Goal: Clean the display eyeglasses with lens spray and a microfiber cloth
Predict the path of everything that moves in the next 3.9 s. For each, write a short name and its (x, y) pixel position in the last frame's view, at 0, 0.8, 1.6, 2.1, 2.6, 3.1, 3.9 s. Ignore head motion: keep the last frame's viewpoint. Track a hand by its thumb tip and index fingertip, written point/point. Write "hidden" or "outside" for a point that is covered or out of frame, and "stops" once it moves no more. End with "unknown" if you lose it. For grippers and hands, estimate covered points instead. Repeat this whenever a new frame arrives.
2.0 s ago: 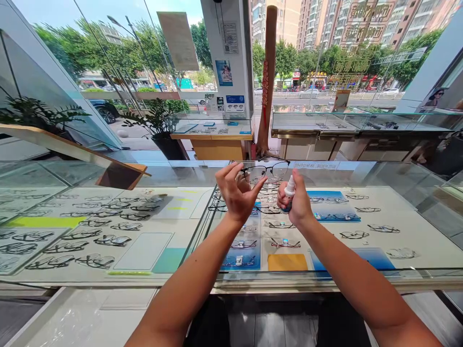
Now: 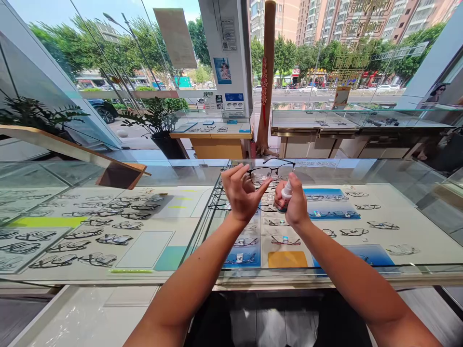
black-framed eyeglasses: (270, 171) (262, 162) (274, 175) (283, 183) (288, 169) (287, 166) (285, 172)
small white lens spray bottle: (286, 195) (306, 174) stops
beige microfiber cloth: (248, 184) (237, 170) (253, 179) (258, 183) (255, 189) (260, 197) (276, 201)
left hand: (271, 179)/(248, 166) (254, 167)/(238, 150) (272, 184)/(263, 156) (280, 195)/(272, 162) (262, 168)/(260, 173) (265, 170)/(262, 179) (283, 192)/(283, 188)
right hand: (290, 172)/(281, 198) (301, 168)/(302, 168) (308, 160)/(303, 164) (287, 185)/(286, 193) (291, 174)/(286, 179) (285, 174)/(281, 179) (283, 171)/(279, 176)

